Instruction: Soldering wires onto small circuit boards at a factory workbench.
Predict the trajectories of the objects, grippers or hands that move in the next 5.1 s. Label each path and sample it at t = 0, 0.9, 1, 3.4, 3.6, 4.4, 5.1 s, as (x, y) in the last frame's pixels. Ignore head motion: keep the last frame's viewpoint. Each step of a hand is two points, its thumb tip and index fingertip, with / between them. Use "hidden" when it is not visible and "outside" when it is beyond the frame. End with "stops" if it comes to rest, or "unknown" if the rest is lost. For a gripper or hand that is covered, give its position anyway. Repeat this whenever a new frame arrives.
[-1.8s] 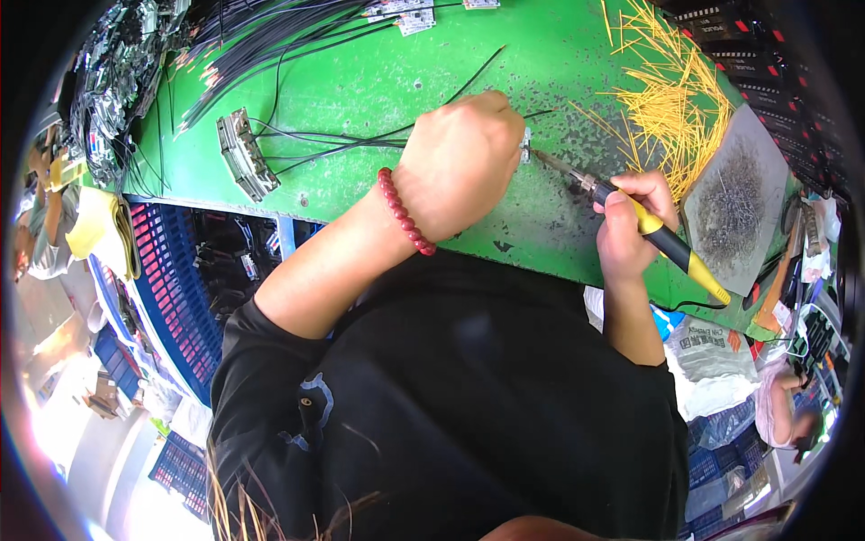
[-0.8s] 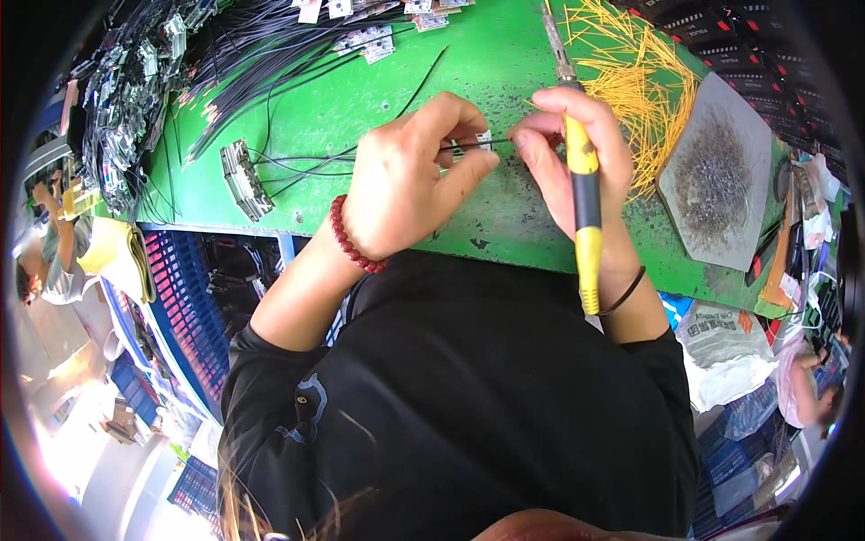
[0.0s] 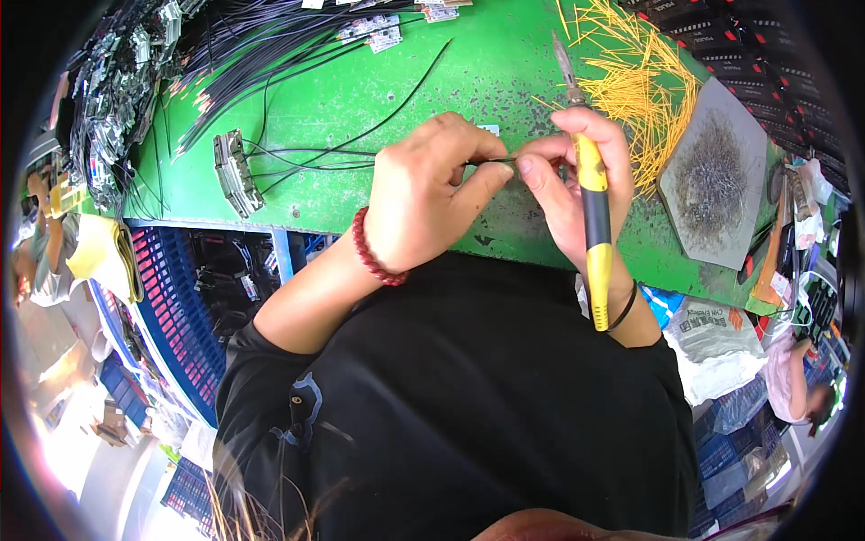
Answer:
yellow and black soldering iron: (592, 187) (733, 280) (734, 279) (619, 213) (616, 212) (619, 210) (626, 206)
thin black lead wire: (349, 165) (334, 154) (335, 153) (359, 153) stops
left hand: (495, 167)/(491, 160) (467, 143)/(470, 140) (467, 143)/(469, 140) (481, 136)/(478, 137) stops
right hand: (516, 161)/(550, 117) (729, 238)/(735, 228) (729, 238)/(733, 231) (581, 191)/(591, 174) (579, 186)/(589, 172) (574, 182)/(588, 168) (594, 182)/(598, 165)

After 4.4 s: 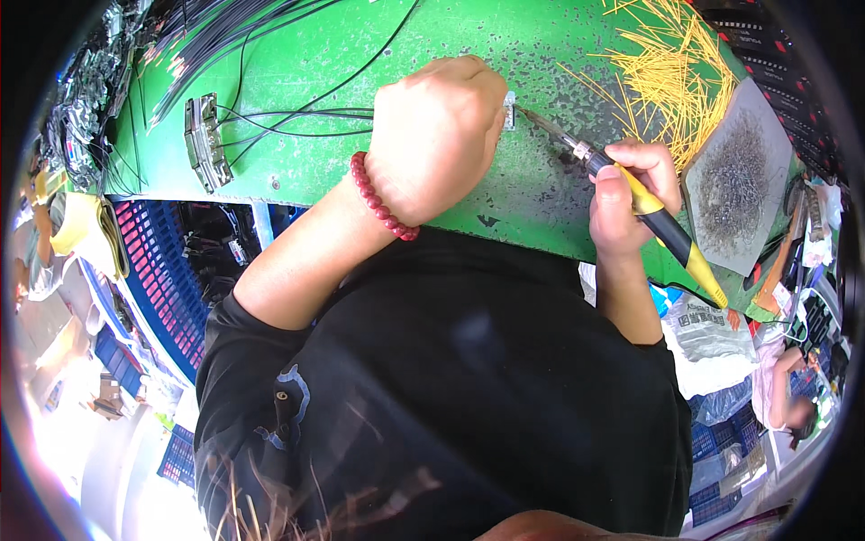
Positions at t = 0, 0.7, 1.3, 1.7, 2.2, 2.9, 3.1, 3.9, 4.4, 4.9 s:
yellow and black soldering iron: (643, 206) (651, 202) (650, 210) (650, 208) (622, 171) (577, 174) (569, 178) (611, 178) (604, 174) (594, 174)
thin black lead wire: (346, 115) (346, 117) (346, 117) (343, 115) (327, 119) stops
thin black lead wire: (343, 134) (343, 134) (343, 134) (343, 134) (326, 130) (332, 135) (325, 139) (305, 151) (308, 150) (314, 148)
left hand: (489, 104)/(489, 104) (489, 104)/(491, 101) (486, 104)/(485, 103) (486, 104)/(482, 102) (506, 124)/(495, 115) (505, 148)/(500, 142) (491, 147)/(488, 143) (488, 158)/(480, 160) (487, 154)/(481, 157) (492, 159)/(487, 160)
right hand: (596, 168)/(612, 152) (618, 169)/(623, 151) (614, 169)/(628, 156) (609, 167)/(625, 155) (539, 132)/(573, 78) (511, 152)/(545, 109) (517, 140)/(546, 107) (530, 149)/(543, 94) (530, 150)/(536, 91) (527, 161)/(525, 98)

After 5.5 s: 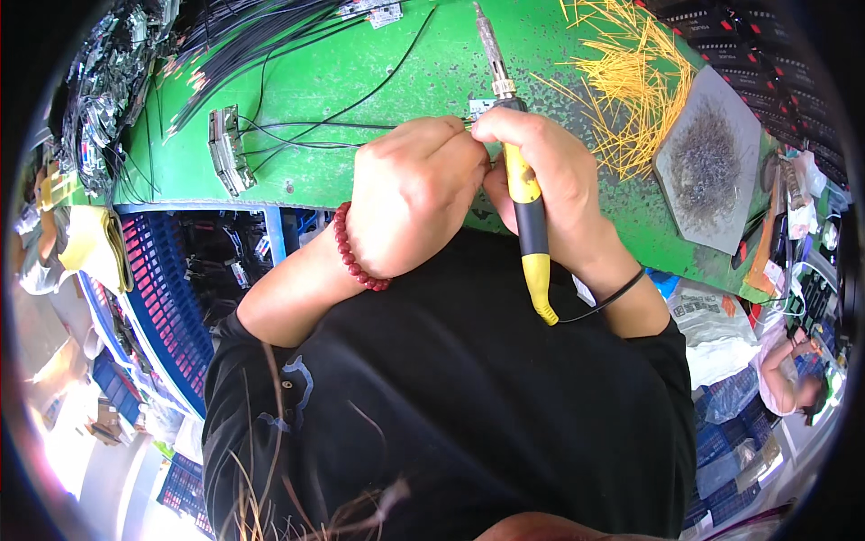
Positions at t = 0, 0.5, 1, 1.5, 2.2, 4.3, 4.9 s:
yellow and black soldering iron: (522, 179) (559, 181) (594, 183) (585, 181) (630, 163) (625, 188) (618, 186)
thin black lead wire: (337, 145) (322, 136) (335, 143) (342, 138) (339, 141) (344, 140) (348, 140)
left hand: (471, 167)/(470, 161) (457, 158)/(447, 158) (478, 148)/(470, 144) (485, 141)/(479, 138) (477, 120)/(470, 119) (476, 113)/(471, 115) (476, 113)/(473, 115)
right hand: (487, 171)/(480, 135) (537, 169)/(518, 133) (531, 147)/(559, 115) (521, 150)/(549, 113) (592, 121)/(589, 80) (589, 163)/(596, 151) (574, 161)/(583, 149)

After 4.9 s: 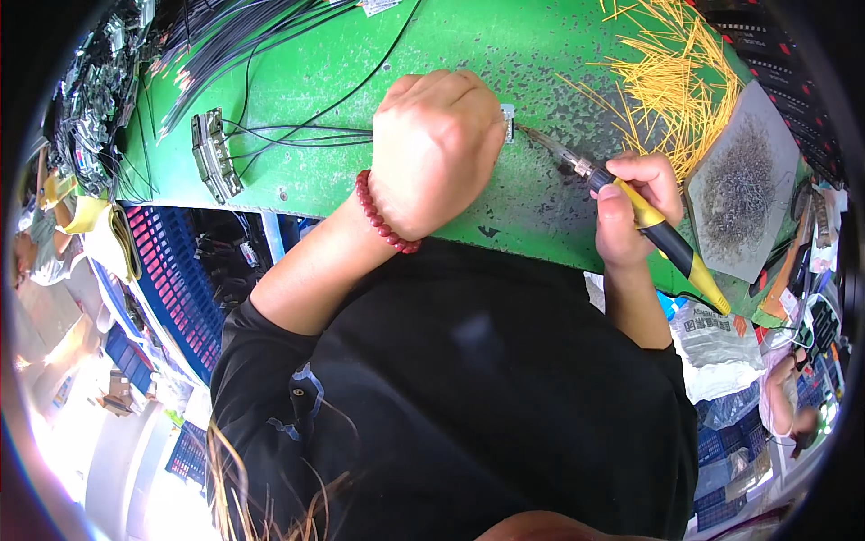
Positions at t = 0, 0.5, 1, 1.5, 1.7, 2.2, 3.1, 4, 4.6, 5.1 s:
left hand: (489, 116)/(486, 119) (491, 114)/(487, 119) (493, 113)/(486, 116) (495, 114)/(489, 116) (495, 114)/(489, 113) (494, 117)/(489, 115) (491, 115)/(486, 113) (491, 113)/(490, 111) (489, 109)/(483, 109) (433, 78)/(427, 69)
right hand: (598, 185)/(611, 168) (599, 185)/(614, 167) (601, 185)/(615, 166) (592, 182)/(608, 164) (589, 178)/(607, 159) (612, 192)/(623, 170) (603, 178)/(616, 167) (603, 188)/(621, 173) (602, 176)/(634, 143) (608, 176)/(614, 149)

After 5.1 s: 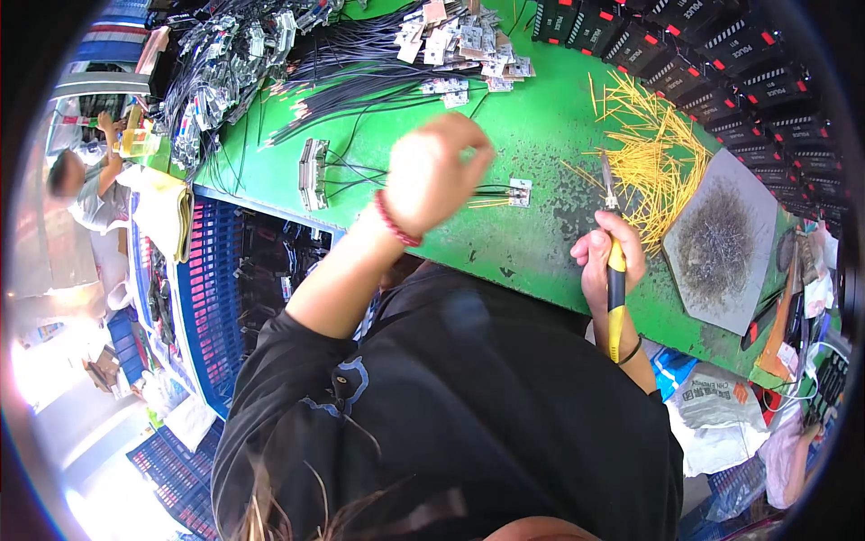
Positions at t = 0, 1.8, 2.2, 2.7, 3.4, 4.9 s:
yellow and black soldering iron: (615, 257) (612, 246) (577, 175) (577, 193) (591, 211) (550, 214)
long thin black lead wire: (476, 108) (462, 134) (479, 170) (402, 135) (414, 156) (423, 162)
left hand: (482, 155)/(479, 149) (461, 134)/(468, 125) (466, 173)/(482, 164) (505, 155)/(502, 153) (511, 182)/(507, 180) (514, 199)/(515, 195)
right hand: (594, 230)/(599, 211) (586, 219)/(589, 205) (524, 158)/(538, 122) (534, 170)/(542, 139) (545, 185)/(560, 156) (533, 211)/(530, 175)

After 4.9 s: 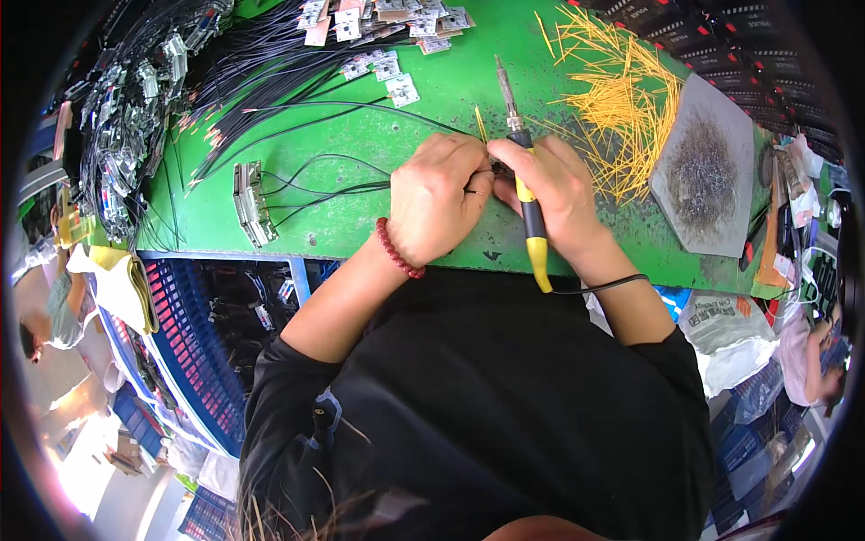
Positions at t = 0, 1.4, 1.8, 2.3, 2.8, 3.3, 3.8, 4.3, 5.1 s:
yellow and black soldering iron: (526, 184) (713, 288) (722, 262) (725, 257) (619, 238) (615, 237) (614, 235) stops
long thin black lead wire: (365, 164) (382, 166) (394, 165) (380, 164) (379, 166) (382, 166) (383, 167) (382, 164) (380, 159)
right hand: (504, 183)/(494, 146) (703, 249)/(700, 227) (710, 223)/(714, 219) (713, 223)/(719, 220) (582, 219)/(593, 204) (574, 218)/(589, 204) (574, 216)/(587, 204) (587, 212)/(596, 199) (581, 209)/(591, 197)

